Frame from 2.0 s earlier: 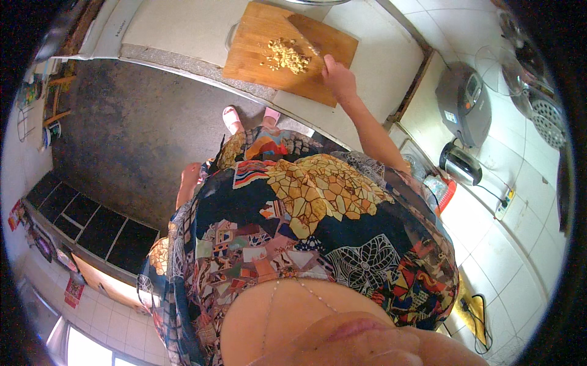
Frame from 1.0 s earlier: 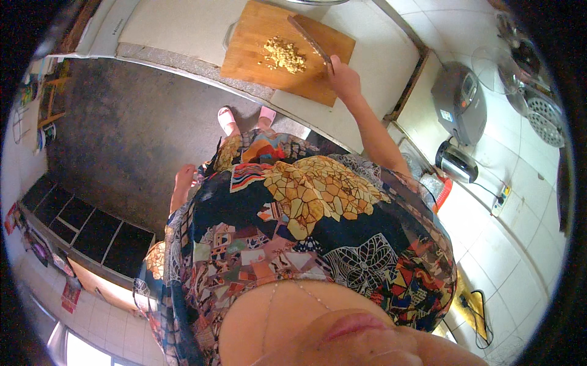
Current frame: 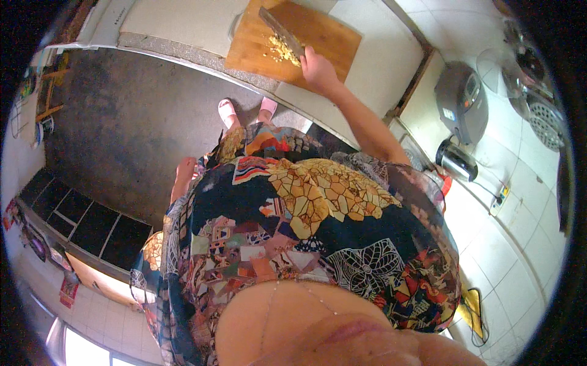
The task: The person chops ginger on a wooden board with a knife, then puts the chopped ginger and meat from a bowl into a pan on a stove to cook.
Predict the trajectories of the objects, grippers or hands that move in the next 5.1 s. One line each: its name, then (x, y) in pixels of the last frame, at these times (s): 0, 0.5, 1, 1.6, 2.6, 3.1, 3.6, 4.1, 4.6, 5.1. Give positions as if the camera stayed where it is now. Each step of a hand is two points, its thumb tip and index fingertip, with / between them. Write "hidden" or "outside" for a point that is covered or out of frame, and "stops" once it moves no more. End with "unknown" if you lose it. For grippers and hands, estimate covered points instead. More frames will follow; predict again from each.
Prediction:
dark cleaver with wooden handle: (282, 32) (278, 32) (269, 32) (271, 34) (277, 29) (279, 32) (276, 27) (271, 32) (278, 24) (280, 27)
right hand: (299, 55)/(305, 53) (295, 58)/(303, 57) (289, 56)/(295, 56) (287, 59)/(295, 58) (301, 50)/(308, 49) (298, 53)/(304, 51) (296, 51)/(303, 50) (289, 55)/(296, 54) (305, 48)/(311, 46) (300, 49)/(306, 47)

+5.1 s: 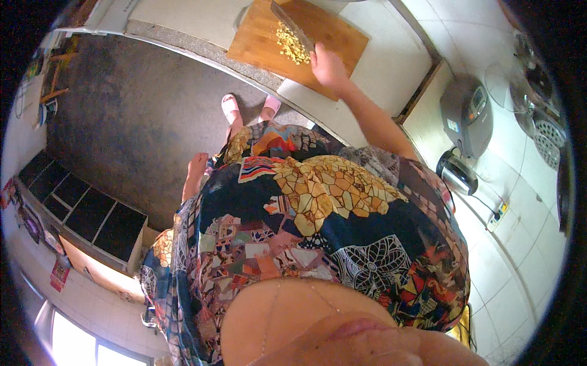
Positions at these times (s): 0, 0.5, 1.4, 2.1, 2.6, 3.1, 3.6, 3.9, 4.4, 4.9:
dark cleaver with wooden handle: (293, 27) (288, 29) (291, 27) (289, 27) (292, 27) (302, 29) (296, 25) (311, 34) (309, 39) (314, 61)
small wooden cutting board with metal handle: (298, 44) (298, 44) (298, 44) (298, 44) (298, 44) (298, 44) (298, 44) (298, 44) (291, 40) (285, 66)
pile of chopped ginger: (292, 45) (292, 45) (292, 45) (292, 45) (292, 45) (292, 45) (292, 45) (292, 45) (292, 45) (282, 74)
left hand: (206, 155)/(208, 156) (208, 161)/(209, 162) (203, 164)/(204, 162) (203, 155)/(202, 161) (199, 157)/(198, 163) (198, 155)/(200, 157) (195, 155)/(196, 157) (197, 112)/(200, 112) (229, 48)/(220, 44) (242, 76)/(239, 89)
right hand: (312, 51)/(318, 50) (307, 51)/(313, 50) (311, 53)/(316, 50) (306, 53)/(312, 53) (310, 56)/(315, 53) (319, 58)/(325, 57) (307, 60)/(314, 52) (323, 61)/(329, 58) (333, 63)/(348, 58) (340, 64)/(334, 67)

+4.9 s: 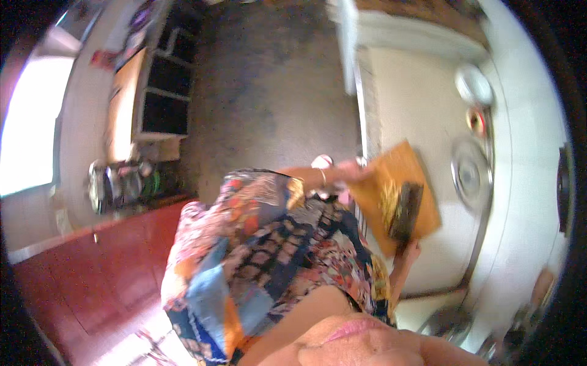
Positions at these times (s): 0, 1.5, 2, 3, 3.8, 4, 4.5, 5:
dark cleaver with wooden handle: (405, 212) (381, 90) (252, 47) (200, 108) stops
small wooden cutting board with metal handle: (393, 197) (365, 82) (241, 47) (231, 85) (200, 112) stops
pile of chopped ginger: (389, 199) (365, 103) (246, 62) (199, 124) stops
left hand: (367, 169)/(352, 172) (327, 130)/(331, 140) (239, 126)/(254, 131) (243, 170)/(258, 183) (266, 184)/(284, 191) (268, 160)/(283, 171) (275, 109)/(289, 123) (279, 76)/(288, 74)
right hand: (415, 231)/(409, 228) (415, 107)/(418, 108) (295, 52)/(301, 52) outside/(312, 1) outside (318, 1)/(317, 8) outside outside

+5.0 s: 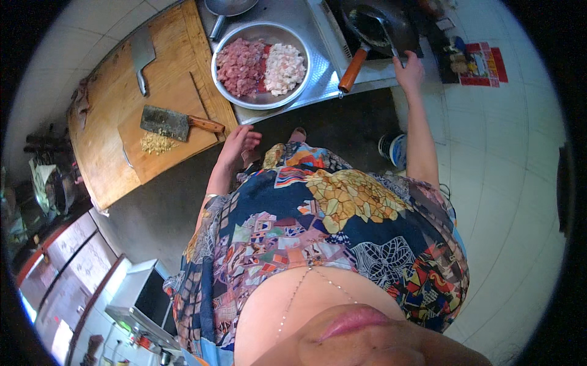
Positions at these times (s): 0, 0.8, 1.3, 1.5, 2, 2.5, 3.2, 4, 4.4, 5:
steel bowl of diced meat: (261, 66) (261, 66) (261, 66) (261, 66) (254, 81) (255, 80) (270, 71) (256, 73) (249, 74) (246, 74)
metal spatula: (389, 38) (386, 45) (390, 50) (398, 55) (396, 62) (397, 70) (302, 99) (295, 101) (296, 86) (283, 89)
diced white pork fat: (284, 69) (284, 69) (284, 69) (284, 69) (273, 75) (277, 78) (294, 71) (278, 74) (272, 75) (261, 60)
left hand: (247, 127)/(253, 129) (248, 109)/(248, 103) (276, 122)/(283, 124) (250, 126)/(255, 127) (255, 119)/(253, 110) (249, 116)/(249, 113) (263, 103)/(263, 98) (251, 106)/(249, 99) (246, 109)/(241, 99) (244, 110)/(238, 100)
right hand: (394, 59)/(407, 53) (387, 66)/(396, 68) (395, 74)/(399, 78) (395, 79)/(399, 84) (391, 84)/(391, 91) (392, 102)/(394, 104) (341, 125)/(344, 120) (336, 118)/(332, 111) (335, 86)/(340, 83) (318, 107)/(324, 109)

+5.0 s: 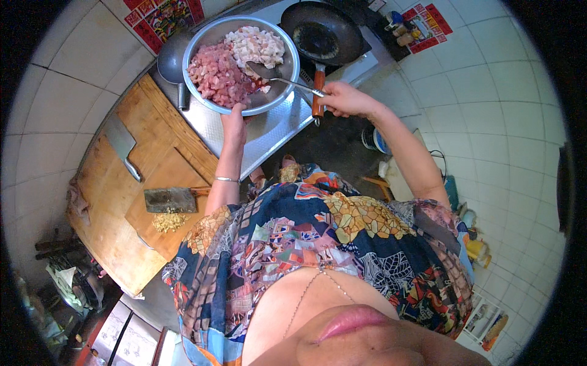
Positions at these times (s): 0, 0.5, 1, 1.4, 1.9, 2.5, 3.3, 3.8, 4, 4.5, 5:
metal spatula: (284, 81) (295, 69) (301, 65) (300, 58) (298, 57) (301, 72) (352, 60) (388, 27) (389, 28) (307, 78) (297, 72)
diced white pork fat: (255, 47) (251, 41) (252, 42) (252, 43) (251, 49) (253, 53) (330, 31) (343, 24) stops
left hand: (244, 105)/(236, 94) (243, 111)/(236, 101) (238, 115)/(234, 106) (234, 115)/(233, 108) (230, 117)/(232, 110) (230, 112)/(229, 105) (228, 113)/(229, 111) (224, 113)/(224, 109) (225, 113)/(224, 105) (225, 111)/(224, 102) (229, 110)/(226, 102)
right hand: (323, 97)/(329, 97) (325, 93)/(333, 87) (336, 88)/(342, 82) (338, 77)/(340, 71) (335, 75)/(339, 69) (335, 93)/(340, 87) (369, 83)/(374, 80) (401, 55)/(404, 52) (402, 58)/(406, 54) (348, 91)/(350, 86) (330, 80)/(336, 76)

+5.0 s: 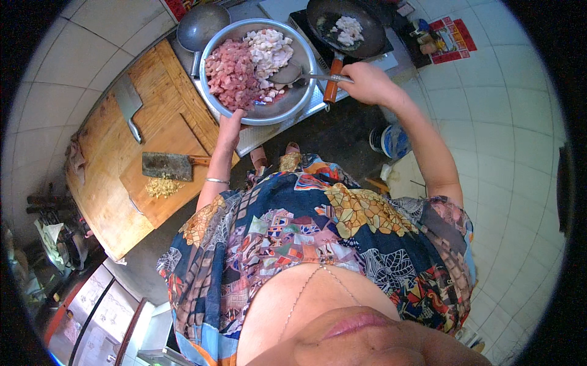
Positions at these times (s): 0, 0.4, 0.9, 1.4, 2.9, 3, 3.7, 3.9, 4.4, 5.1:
steel bowl of diced meat: (258, 71) (257, 73) (255, 78) (249, 73) (245, 83) (246, 82) (243, 88) (244, 87) (251, 87) (262, 73)
metal spatula: (312, 77) (315, 71) (306, 64) (302, 73) (379, 40) (379, 39) (357, 27) (370, 34) (368, 20) (392, 39)
diced white pork fat: (349, 30) (349, 30) (349, 30) (349, 30) (340, 20) (343, 20) (340, 14) (339, 16) (344, 24) (344, 24)
left hand: (244, 112)/(242, 104) (241, 114)/(242, 109) (233, 116)/(235, 108) (231, 115)/(235, 110) (234, 118)/(234, 119) (234, 118)/(234, 119) (235, 123)/(235, 121) (238, 119)/(241, 118) (245, 124)/(244, 118) (253, 110)/(257, 104)
right hand: (343, 86)/(349, 83) (343, 94)/(349, 88) (334, 81)/(339, 75) (332, 91)/(335, 83) (412, 73)/(407, 59) (412, 74)/(406, 60) (392, 58)/(379, 43) (404, 69)/(392, 50) (384, 45)/(378, 31) (257, 56)/(247, 46)

